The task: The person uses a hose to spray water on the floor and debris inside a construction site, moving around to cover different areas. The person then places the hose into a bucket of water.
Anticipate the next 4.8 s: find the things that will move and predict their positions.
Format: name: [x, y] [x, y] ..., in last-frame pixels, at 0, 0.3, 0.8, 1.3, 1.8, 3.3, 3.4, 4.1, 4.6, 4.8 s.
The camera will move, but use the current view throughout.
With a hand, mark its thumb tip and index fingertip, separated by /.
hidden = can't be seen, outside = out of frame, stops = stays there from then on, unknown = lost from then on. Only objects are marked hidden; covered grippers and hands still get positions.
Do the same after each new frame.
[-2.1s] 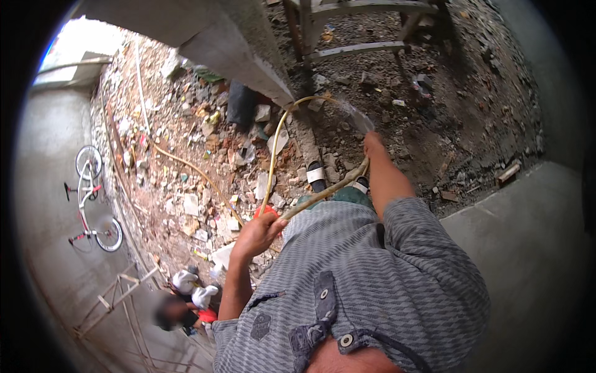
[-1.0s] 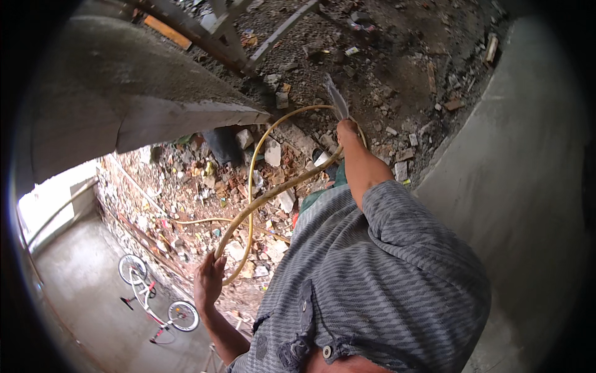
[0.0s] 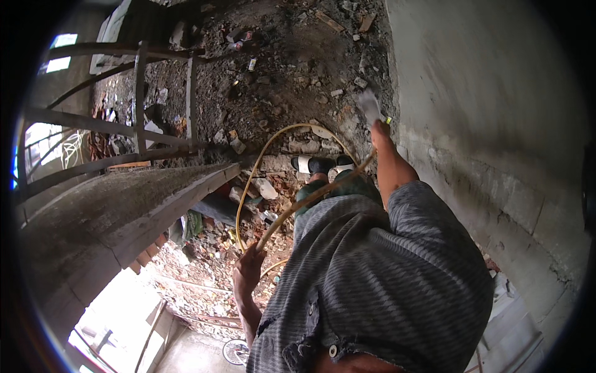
yellow water hose: [313, 197] [314, 201] [293, 235] [244, 260] [267, 259] [261, 254] [262, 253] [272, 234] [276, 225] [278, 223]
left hand: [263, 254]/[257, 246] [267, 262]/[262, 254] [233, 283]/[227, 276] [196, 308]/[196, 310] [212, 298]/[211, 300] [217, 292]/[214, 292] [217, 292]/[214, 292] [229, 282]/[226, 282] [244, 281]/[242, 283] [244, 278]/[241, 281]
right hand: [374, 119]/[371, 125] [378, 120]/[375, 126] [382, 156]/[379, 162] [310, 194]/[308, 200] [350, 210]/[347, 212] [349, 167]/[341, 170] [348, 164]/[341, 167] [345, 127]/[342, 138] [321, 95]/[318, 97] [328, 92]/[323, 100]

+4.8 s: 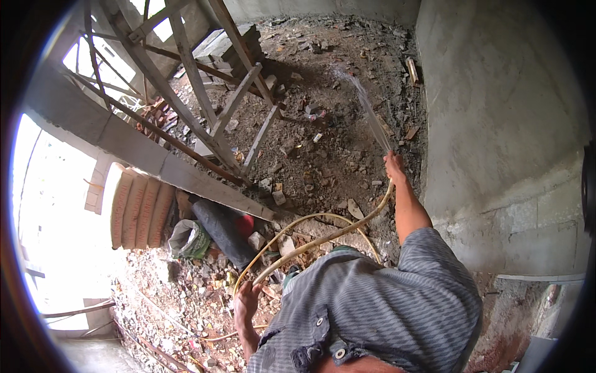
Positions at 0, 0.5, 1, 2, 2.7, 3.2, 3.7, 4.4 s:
yellow water hose: [326, 238] [335, 240] [338, 241] [339, 232] [334, 225] [336, 226] [336, 233] [328, 242]
left hand: [260, 286]/[253, 290] [268, 284]/[261, 288] [274, 285]/[267, 289] [274, 280]/[267, 283] [276, 279]/[269, 284] [272, 276]/[265, 281] [268, 278]/[262, 281] [261, 283]/[255, 286]
right hand: [392, 151]/[385, 159] [393, 150]/[389, 159] [386, 145]/[383, 153] [388, 132]/[384, 142] [386, 117]/[380, 125] [394, 126]/[387, 133] [400, 147]/[395, 153] [387, 150]/[382, 158]

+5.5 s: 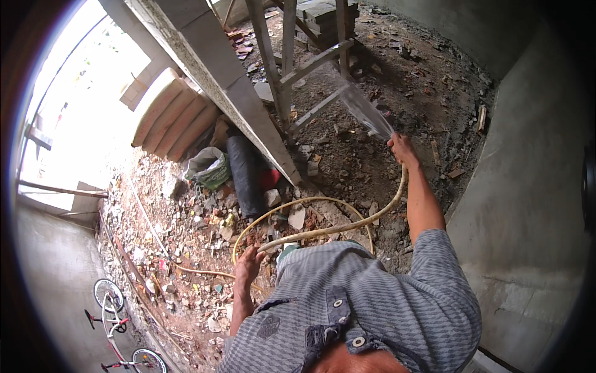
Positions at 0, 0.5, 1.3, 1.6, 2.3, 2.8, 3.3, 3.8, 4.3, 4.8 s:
yellow water hose: [337, 228] [347, 239] [343, 226] [346, 225] [358, 216] [360, 210] [363, 207] [367, 213] [362, 211] [364, 216]
left hand: [264, 255]/[259, 250] [275, 255]/[268, 255] [263, 252]/[256, 250] [268, 251]/[262, 251] [278, 245]/[271, 245] [279, 242]/[272, 240] stops
right hand: [394, 135]/[392, 145] [405, 168]/[403, 178] [413, 148]/[407, 156] [419, 143]/[412, 151] [436, 139]/[428, 146] [443, 135]/[434, 140] [448, 135]/[438, 137] [456, 155]/[448, 156] [449, 145]/[441, 148] [453, 160]/[444, 160]

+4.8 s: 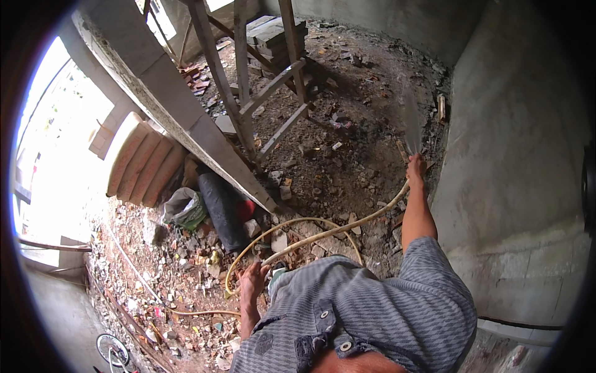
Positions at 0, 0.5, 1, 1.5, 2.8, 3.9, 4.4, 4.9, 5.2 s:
yellow water hose: [343, 228] [343, 238] [340, 231] [319, 242] [314, 248] [300, 251] [301, 261] [301, 250] [308, 253]
left hand: [267, 268]/[261, 267] [266, 269]/[260, 269] [268, 268]/[262, 267] [275, 275]/[267, 277] [296, 222]/[295, 217] [227, 250]/[227, 245] [229, 259]/[226, 257] [237, 278]/[232, 277] [250, 291]/[244, 291]
right hand: [419, 155]/[410, 158] [423, 184]/[416, 186] [420, 162]/[414, 162] [416, 168]/[409, 174] [371, 195]/[366, 202] [385, 204]/[380, 210] [368, 197]/[364, 207] [361, 177]/[359, 186] [366, 182]/[362, 191]

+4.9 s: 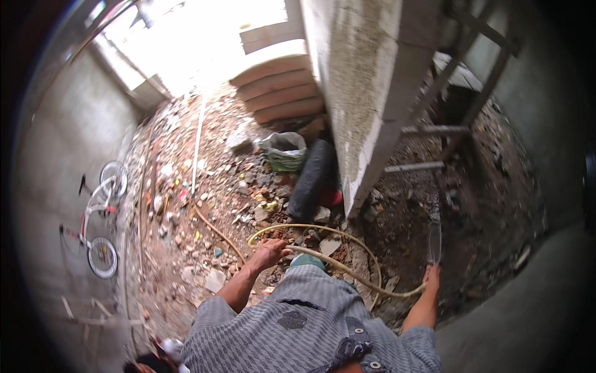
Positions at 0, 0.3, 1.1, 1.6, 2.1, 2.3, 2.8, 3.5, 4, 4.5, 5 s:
yellow water hose: [354, 275] [356, 282] [295, 285] [211, 257] [197, 230] [186, 210] [174, 166] [157, 132] [159, 104] [161, 98] [158, 89]
left hand: [290, 254]/[286, 248] [291, 272]/[284, 267] [229, 288]/[225, 287] [170, 283]/[175, 285] [172, 268]/[174, 272] [167, 256]/[170, 263] [158, 210]/[162, 218] [135, 158]/[138, 167] [135, 124]/[136, 131] [143, 118]/[145, 123] [138, 105]/[139, 110]
right hand: [438, 260]/[429, 265] [437, 266]/[427, 270] [378, 263]/[372, 270] [248, 194]/[249, 203] [203, 168]/[209, 174] [184, 159]/[190, 165] [176, 123]/[181, 128] [175, 97]/[178, 101] [178, 77]/[179, 82] [177, 72]/[179, 75] [179, 66]/[181, 69]

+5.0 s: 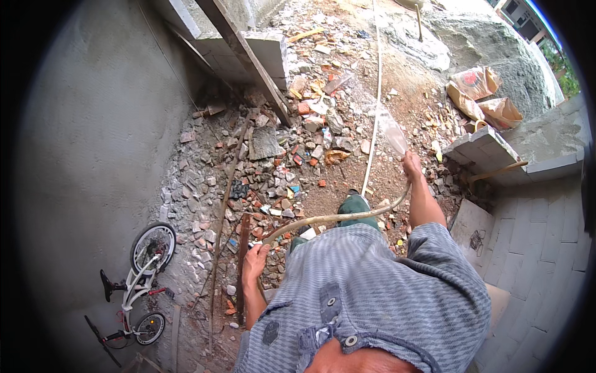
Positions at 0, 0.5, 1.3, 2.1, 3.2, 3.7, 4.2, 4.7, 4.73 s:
yellow water hose: [339, 217] [366, 142] [378, 105] [381, 105] [391, 136] [388, 138] [388, 139] [384, 151] [384, 153]
left hand: [268, 246]/[264, 249] [314, 189]/[311, 197] [337, 145]/[333, 158] [329, 147]/[329, 159] [323, 136]/[320, 145] [320, 132]/[317, 140] [315, 136]/[312, 143] [313, 140]/[311, 146] [313, 141]/[311, 147]
right hand: [406, 151]/[402, 159] [380, 71]/[380, 81] [378, 49]/[380, 58] [394, 60]/[393, 69] [447, 134]/[442, 142] [436, 138]/[433, 144] [442, 147]/[437, 154] [441, 166]/[435, 171] [440, 167]/[435, 172]

